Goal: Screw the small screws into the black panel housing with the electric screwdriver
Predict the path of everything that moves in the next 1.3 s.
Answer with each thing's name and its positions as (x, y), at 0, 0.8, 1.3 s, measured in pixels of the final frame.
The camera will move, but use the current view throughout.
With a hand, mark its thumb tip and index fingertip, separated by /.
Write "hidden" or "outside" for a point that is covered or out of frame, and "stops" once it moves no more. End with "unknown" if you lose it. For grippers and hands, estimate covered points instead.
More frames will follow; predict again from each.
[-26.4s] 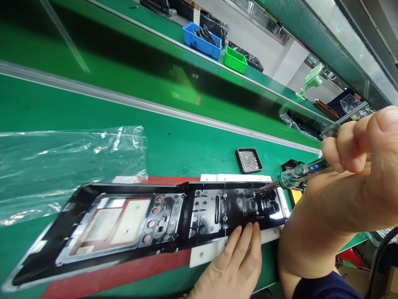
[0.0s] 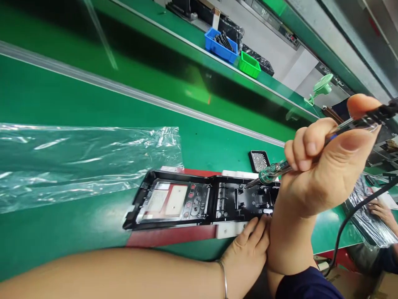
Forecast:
clear-handled corded electric tool (screwdriver / soldering iron): (298, 159) (291, 164) (291, 163)
right hand: (360, 124)/(353, 102) (361, 129)/(350, 95) (359, 129)/(351, 93)

